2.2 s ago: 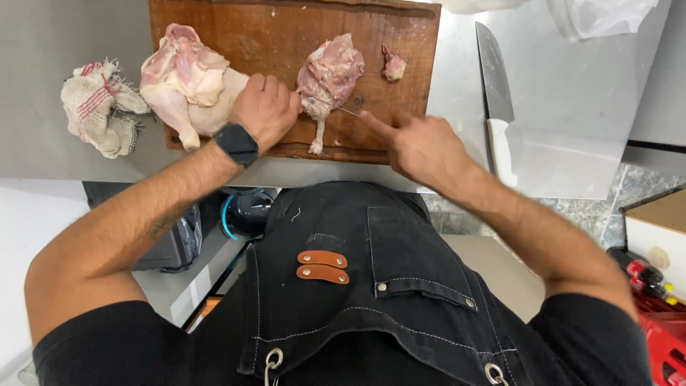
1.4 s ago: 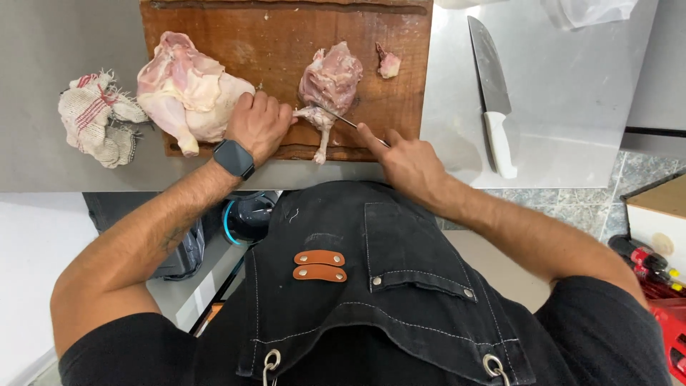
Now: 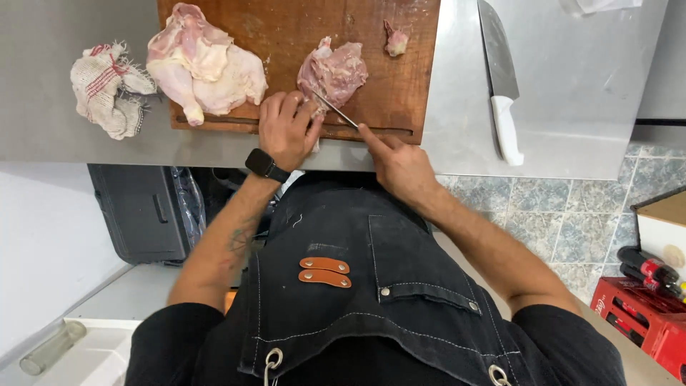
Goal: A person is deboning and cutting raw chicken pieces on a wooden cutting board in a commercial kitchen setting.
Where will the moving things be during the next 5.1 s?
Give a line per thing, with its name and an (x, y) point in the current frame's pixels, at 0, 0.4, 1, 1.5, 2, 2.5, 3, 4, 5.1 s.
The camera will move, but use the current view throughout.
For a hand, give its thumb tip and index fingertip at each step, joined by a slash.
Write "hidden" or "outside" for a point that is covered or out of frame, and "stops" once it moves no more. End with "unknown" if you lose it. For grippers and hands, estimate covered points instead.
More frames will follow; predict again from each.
boning knife with dark handle: (357, 127) (344, 132) (346, 139) (316, 123) (343, 142) (386, 138) (454, 122) outside (467, 91)
skinless chicken leg meat: (333, 73) (328, 83) (326, 82) (321, 84) (323, 85) (320, 84) (320, 84) (320, 84) (335, 99)
chicken drumstick bone: (315, 120) (305, 121) (303, 121) (301, 125) (304, 131) (308, 145) (406, 50) outside hidden
left hand: (320, 115)/(314, 104) (313, 124)/(307, 116) (306, 125)/(302, 116) (307, 129)/(298, 119) (309, 132)/(298, 129) (305, 141)/(297, 123) (393, 46)/(409, 36) outside (317, 124)/(318, 103)
right hand: (375, 150)/(358, 127) (368, 153)/(345, 131) (370, 160)/(347, 138) (345, 149)/(320, 122) (374, 169)/(347, 141) (407, 162)/(390, 137) (446, 134)/(483, 98) outside (455, 125)/(478, 92)

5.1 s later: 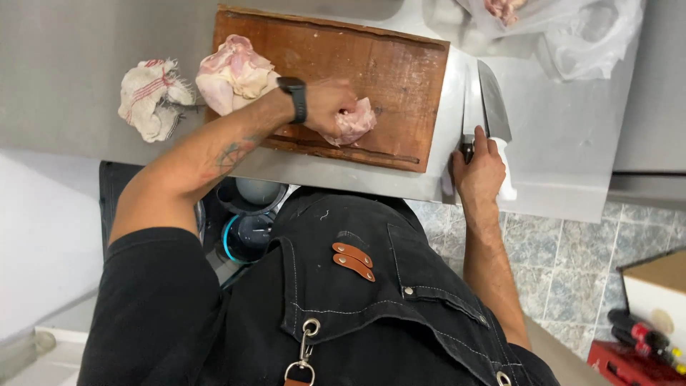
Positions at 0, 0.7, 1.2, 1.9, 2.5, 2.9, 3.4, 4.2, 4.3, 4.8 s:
large white-handled chef's knife: (497, 123) (496, 123) (499, 123) (499, 123) (500, 123) (361, 79) (287, 44) (436, 128) (451, 126) (466, 124)
white cloth with red stripes: (153, 99) (153, 99) (153, 99) (153, 99) (156, 86) (149, 68) (245, 71) (74, 69) (127, 90) (146, 99)
skinless chicken leg meat: (353, 122) (367, 98) (372, 106) (374, 96) (379, 97) (379, 97) (379, 97) (379, 97) (379, 97) (389, 97)
left hand: (336, 139)/(339, 122) (369, 57)/(380, 38) (371, 99)/(363, 94) (402, 82)/(427, 84) (170, 96)/(137, 69) (119, 74)/(109, 52) (237, 96)/(221, 36) (86, 67)/(76, 54) (120, 69)/(106, 85) (367, 84)/(350, 61)
right hand: (457, 154)/(478, 127) (486, 158)/(506, 137) (495, 154)/(515, 132) (497, 155)/(517, 132) (497, 155)/(517, 143) (354, 123)/(355, 112) (271, 107)/(285, 93) (415, 166)/(423, 169) (434, 162)/(453, 184) (464, 168)/(479, 154)

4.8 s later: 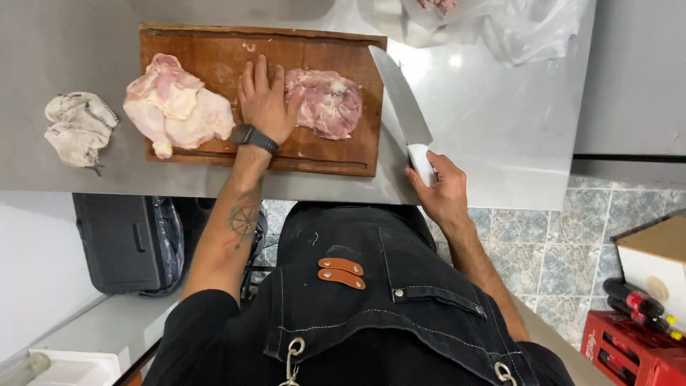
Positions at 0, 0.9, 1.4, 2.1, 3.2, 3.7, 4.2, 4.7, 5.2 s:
large white-handled chef's knife: (412, 122) (452, 130) (404, 144) (342, 106) (342, 152) (332, 173) (328, 146) (315, 129) (306, 84)
skinless chicken leg meat: (325, 103) (348, 113) (324, 97) (309, 92) (336, 98) (326, 111) (321, 106) (321, 99) (299, 101)
left hand: (301, 92)/(280, 70) (344, 109)/(343, 105) (325, 44)/(310, 30) (324, 137)/(325, 118) (328, 113)/(311, 74) (274, 116)/(303, 84) (297, 97)/(289, 84) (290, 97)/(289, 85) (275, 108)/(259, 75)
right hand: (407, 172)/(422, 156) (434, 175)/(450, 166) (395, 187)/(414, 161) (351, 134)/(356, 106) (349, 179)/(354, 151) (364, 223)/(342, 191) (338, 175)/(345, 150) (328, 161)/(331, 135) (325, 124)/(320, 95)

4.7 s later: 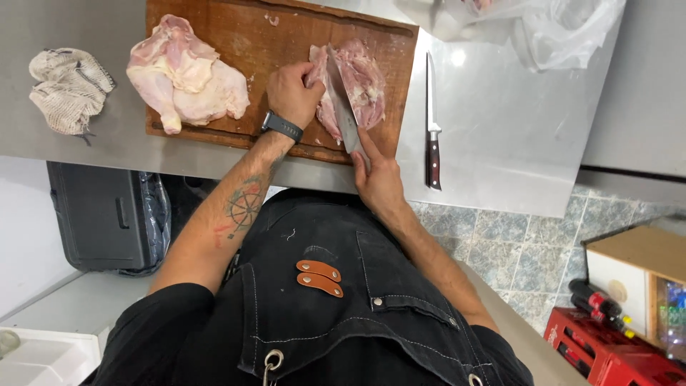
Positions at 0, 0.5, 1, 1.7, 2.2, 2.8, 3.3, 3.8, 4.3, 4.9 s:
large white-handled chef's knife: (345, 120) (339, 71) (345, 112) (333, 101) (340, 87) (331, 113) (384, 105) (430, 134) (448, 151) (464, 123)
skinless chicken leg meat: (349, 88) (331, 88) (346, 87) (338, 89) (330, 98) (336, 93) (325, 97) (341, 106) (357, 114) (361, 78)
left hand: (317, 82)/(317, 69) (301, 93)/(290, 55) (310, 78)/(305, 72) (303, 84)/(298, 82) (304, 92)/(301, 78) (316, 113)/(309, 101) (242, 53)/(247, 41) (364, 87)/(340, 67) (375, 99)/(359, 79) (316, 110)/(304, 109)
right hand: (355, 155)/(360, 128) (354, 116)/(353, 85) (363, 145)/(358, 116) (359, 138)/(347, 111) (356, 127)/(348, 91) (354, 145)/(346, 120) (393, 147)/(403, 116) (427, 174)/(445, 151) (444, 190)/(460, 170) (461, 159)/(475, 137)

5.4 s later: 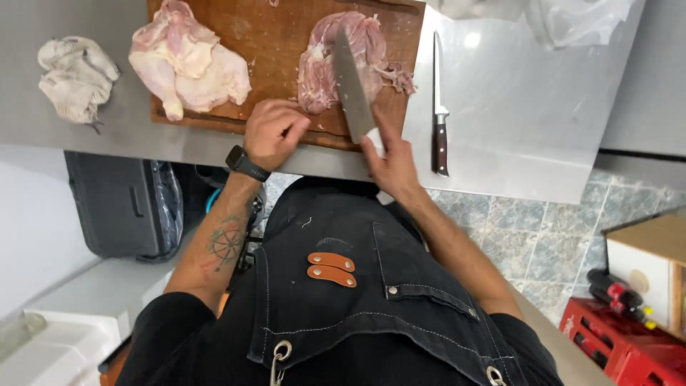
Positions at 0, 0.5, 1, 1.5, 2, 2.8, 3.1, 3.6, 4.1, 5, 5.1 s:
large white-handled chef's knife: (357, 107) (325, 110) (326, 115) (327, 145) (295, 155) (298, 141) (294, 106) (292, 89) (351, 97) (344, 73) (333, 64)
skinless chicken leg meat: (341, 60) (337, 63) (343, 66) (344, 68) (333, 75) (332, 65) (330, 64) (328, 63) (334, 62) (331, 57) (331, 56)
left hand: (308, 121)/(306, 124) (297, 115)/(304, 97) (321, 100)/(308, 55) (320, 98)/(309, 55) (266, 80)/(307, 74) (291, 90)/(290, 86) (285, 85)/(283, 78) (282, 86)/(285, 50) (301, 82)/(300, 65) (296, 80)/(297, 69) (295, 83)/(293, 71)
right hand: (363, 135)/(370, 107) (324, 139)/(339, 115) (326, 147)/(340, 122) (332, 174)/(342, 146) (310, 208)/(298, 173) (297, 174)/(314, 144) (291, 142)/(306, 112) (290, 128)/(303, 95) (359, 131)/(351, 103) (372, 111)/(345, 81) (371, 100)/(341, 66)

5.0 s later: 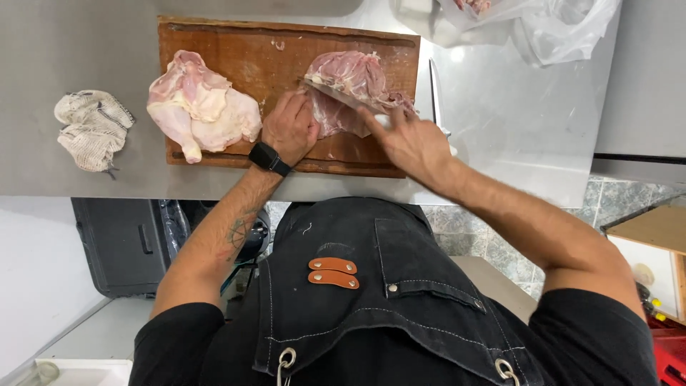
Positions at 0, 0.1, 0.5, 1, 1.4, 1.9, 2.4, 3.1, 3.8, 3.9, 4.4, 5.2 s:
large white-handled chef's knife: (360, 107) (350, 100) (343, 87) (388, 87) (401, 97) (460, 117) (395, 101) (377, 114) (428, 141) (451, 137) (422, 143) (455, 129)
skinless chicken leg meat: (345, 92) (345, 91) (344, 93) (345, 92) (345, 100) (328, 115) (340, 115) (296, 123) (248, 91) (265, 93) (284, 94) (284, 94)
stringy chicken trimming: hidden hidden hidden hidden hidden hidden hidden hidden (383, 125) (383, 125) (377, 125) (369, 141)
left hand: (312, 115)/(312, 105) (311, 118)/(309, 107) (322, 113)/(322, 101) (312, 112)/(315, 104) (316, 120)/(315, 107) (307, 135)/(302, 128) (328, 128)/(316, 127) (292, 113)/(270, 100) (242, 68)/(227, 49) (237, 83)/(228, 63) (368, 132)/(357, 132) (360, 155)/(357, 145)
right hand: (388, 140)/(362, 114) (387, 130)/(357, 101) (378, 110)/(344, 85) (439, 94)/(386, 78) (446, 127)/(414, 118) (521, 141)/(475, 121) (426, 118)/(416, 110) (402, 142)/(386, 113) (448, 179)/(453, 147) (460, 172)/(469, 140) (439, 171)/(433, 143) (464, 162)/(468, 133)

